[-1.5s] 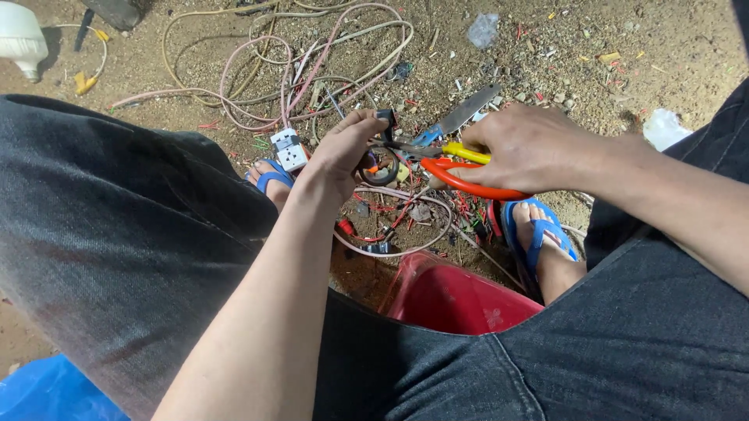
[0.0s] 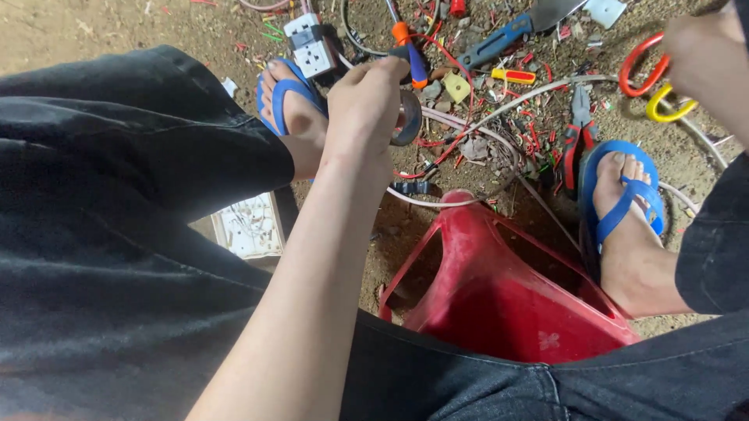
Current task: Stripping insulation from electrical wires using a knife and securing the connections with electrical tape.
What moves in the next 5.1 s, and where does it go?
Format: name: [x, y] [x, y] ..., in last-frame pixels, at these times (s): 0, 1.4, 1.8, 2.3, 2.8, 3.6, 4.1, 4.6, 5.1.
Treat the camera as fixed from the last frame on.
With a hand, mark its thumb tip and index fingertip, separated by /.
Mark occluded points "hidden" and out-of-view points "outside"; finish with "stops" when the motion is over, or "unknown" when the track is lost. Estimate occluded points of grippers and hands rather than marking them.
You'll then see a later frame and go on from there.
scissors with orange and yellow handles: [667, 70] [713, 69] stops
roll of black electrical tape: [401, 118] [393, 117] [387, 109] [432, 113] [432, 106] [377, 130] [413, 171] [426, 187] [424, 180]
red wire with clips: [459, 134] [451, 149] [464, 103] outside [528, 12] [455, 57] [471, 20] [475, 15] outside
strip of black tape: [400, 55] [385, 58] [369, 43] [419, 34] [399, 21] [341, 1] [437, 78] [460, 84] [469, 78]
left hand: [401, 65]/[404, 67] [387, 71]/[393, 72] [371, 55]/[377, 54] [419, 42]/[414, 56] [394, 18]/[417, 21] [346, 14]/[353, 4] [434, 92]/[423, 70] [451, 122]/[459, 73] [450, 117]/[452, 97]
right hand: [668, 38]/[696, 37] [466, 161]/[450, 158] [457, 123]/[457, 122] outside/[598, 7] [534, 109]/[519, 121] [460, 113]/[460, 102] [479, 90]/[460, 72] [481, 63]/[482, 68] [487, 50]/[494, 49]

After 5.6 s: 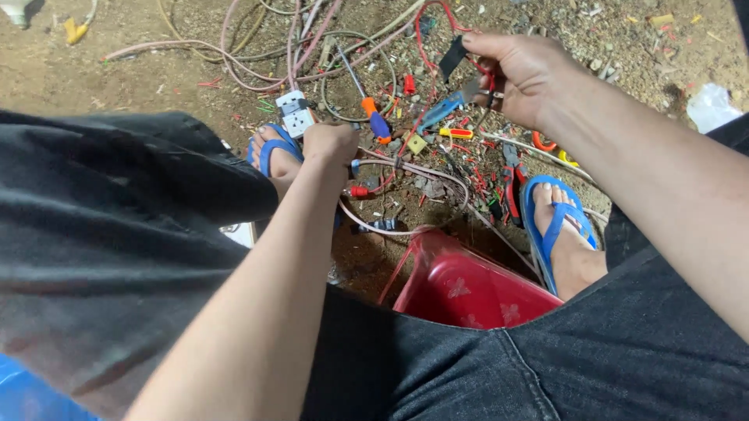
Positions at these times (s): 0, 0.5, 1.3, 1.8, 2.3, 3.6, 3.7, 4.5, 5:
red wire with clips: [463, 33] [454, 54] [434, 68] [428, 62] [418, 70] [434, 56] [425, 64] [416, 91] [410, 113]
strip of black tape: [452, 57] [446, 75] [433, 85] [426, 80] [422, 92] [423, 97] [417, 101] [412, 112] [406, 138]
left hand: [348, 136]/[351, 137] [321, 128]/[324, 115] [280, 120]/[284, 107] [378, 64]/[387, 45] [413, 94]/[418, 79] [408, 111]/[413, 108] [410, 95]/[415, 103] [408, 104]/[405, 100] [407, 123]/[402, 123]
right hand: [461, 44]/[463, 50] [451, 67]/[456, 69] [435, 78]/[443, 80] [431, 72]/[440, 74] [428, 70]/[434, 83] [434, 73]/[439, 72] [427, 81]/[430, 78] [425, 109]/[419, 110] [427, 124]/[428, 110]

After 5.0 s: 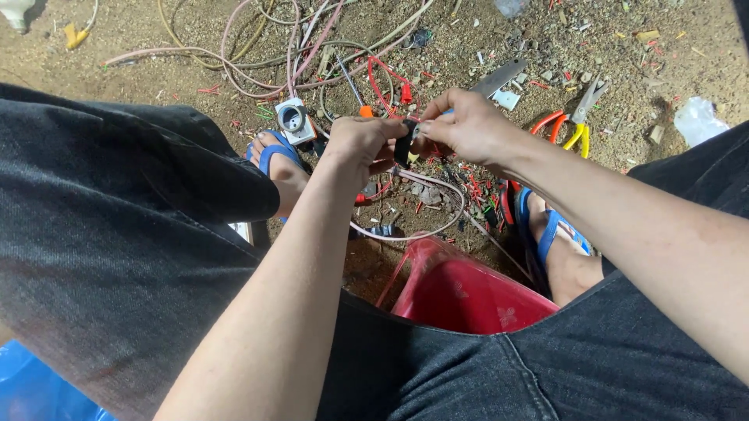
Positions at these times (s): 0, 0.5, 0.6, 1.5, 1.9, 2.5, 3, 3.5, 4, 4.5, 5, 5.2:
red wire with clips: [407, 118] [406, 126] [405, 127] [405, 126] [404, 125] [405, 125] [407, 122] [408, 120] [407, 118] [410, 129] [406, 132] [405, 134]
strip of black tape: [404, 143] [402, 150] [400, 151] [404, 143] [405, 140] [408, 141] [411, 137] [415, 134] [414, 134] [419, 140] [408, 151] [404, 151]
left hand: [405, 129]/[399, 128] [403, 139]/[394, 139] [401, 137]/[392, 138] [406, 137]/[397, 140] [407, 134]/[398, 138] [409, 132]/[403, 135] [413, 131]/[403, 129] [413, 125]/[406, 126] [407, 124]/[405, 126] [419, 144]/[407, 145] [411, 141]/[397, 140] [408, 136]/[396, 138]
right hand: [424, 129]/[425, 116] [426, 129]/[418, 122] [424, 131]/[417, 124] [419, 135]/[415, 128] [423, 131]/[417, 122] [424, 128]/[418, 122] [425, 129]/[420, 123] [426, 122]/[422, 117] [427, 121]/[423, 118] [427, 123]/[428, 124] [421, 130]/[423, 122] [419, 133]/[420, 123]

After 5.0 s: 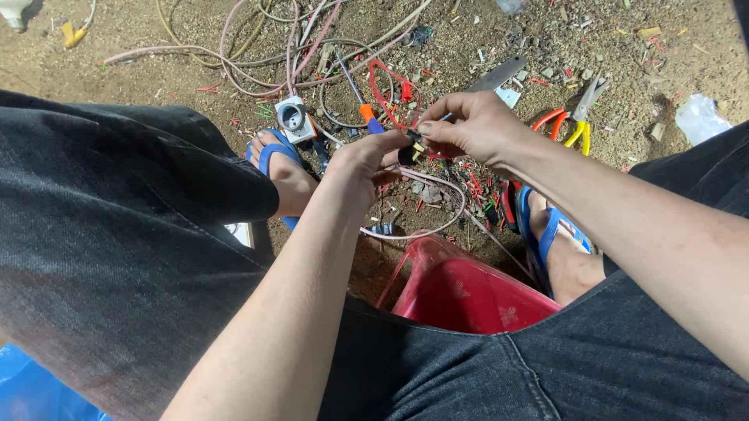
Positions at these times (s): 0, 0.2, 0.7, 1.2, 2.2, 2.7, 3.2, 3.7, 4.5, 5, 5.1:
strip of black tape: [408, 149] [404, 149] [405, 145] [408, 144] [414, 142] [415, 145] [410, 141] [411, 134] [419, 117] stops
left hand: [412, 139]/[397, 138] [408, 134]/[396, 136] [405, 137]/[398, 140] [406, 140]/[402, 139] [414, 137]/[406, 134] [418, 135]/[401, 139] [418, 121]/[397, 125] [406, 123]/[402, 125] [417, 113]/[410, 129] [422, 137]/[407, 136] [422, 137]/[405, 136]
right hand: [421, 128]/[423, 120] [419, 131]/[421, 121] [420, 131]/[423, 118] [421, 132]/[421, 123] [427, 131]/[425, 124] [430, 125]/[425, 119] [433, 138]/[422, 133] [420, 150]/[417, 147] [421, 133]/[428, 138] [425, 139]/[430, 142] [425, 139]/[430, 142]

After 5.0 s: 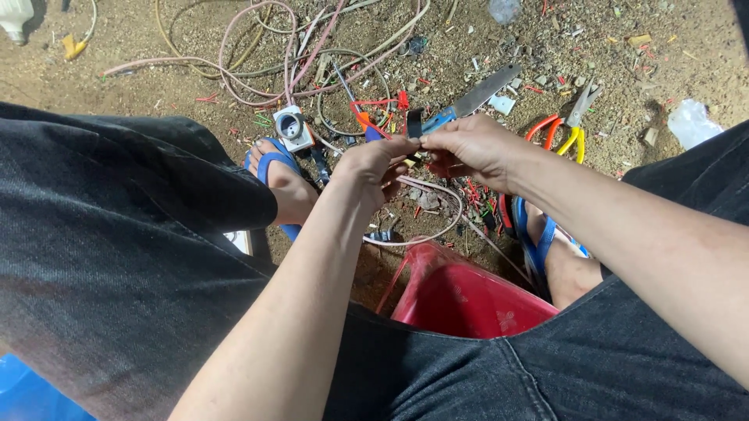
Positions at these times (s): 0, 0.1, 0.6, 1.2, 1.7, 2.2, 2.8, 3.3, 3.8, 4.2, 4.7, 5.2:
strip of black tape: [414, 124] [412, 124] [413, 130] [410, 135] [416, 139] [418, 143] [419, 148] [425, 151] [427, 151] [423, 150] [423, 147] [419, 142]
left hand: [418, 144]/[403, 144] [418, 145]/[401, 144] [420, 144]/[399, 145] [406, 147]/[395, 143] [413, 134]/[406, 135] [410, 137]/[402, 131] [416, 139]/[407, 126] [416, 147]/[412, 132] [419, 143]/[414, 132] [412, 143]/[409, 135] stops
right hand: [421, 146]/[425, 149] [421, 147]/[426, 150] [420, 142]/[424, 146] [427, 146]/[426, 137] [431, 135]/[420, 129] [427, 135]/[416, 130] [428, 139]/[428, 136] [427, 139]/[428, 150] [431, 140]/[431, 153] [436, 151]/[435, 155] [439, 147]/[436, 146] [432, 139]/[426, 128]

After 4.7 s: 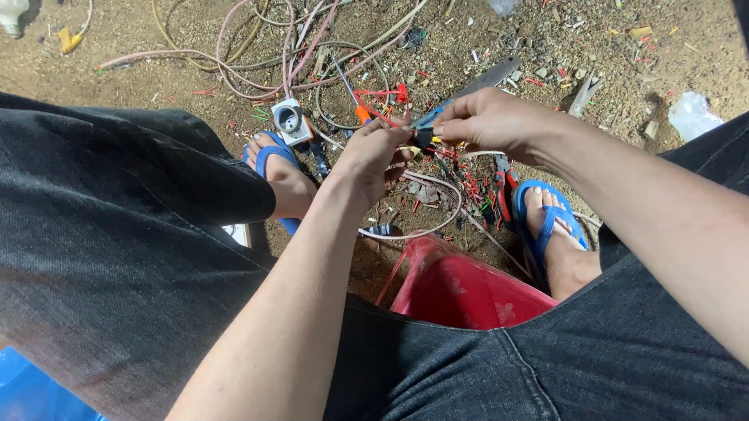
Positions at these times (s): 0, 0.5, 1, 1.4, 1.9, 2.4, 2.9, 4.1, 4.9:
left hand: [410, 134]/[409, 126] [406, 132]/[410, 128] [403, 134]/[402, 139] [407, 135]/[399, 129] [406, 138]/[399, 131] [405, 135]/[399, 130] [416, 144]/[405, 130] [420, 140]/[404, 133] [424, 144]/[410, 133]
right hand: [438, 137]/[436, 136] [432, 129]/[426, 118] [425, 143]/[418, 133] [432, 129]/[423, 122] [436, 135]/[429, 115] [437, 147]/[430, 105] [431, 135]/[435, 105] [435, 120]/[442, 122] [437, 127]/[439, 131]

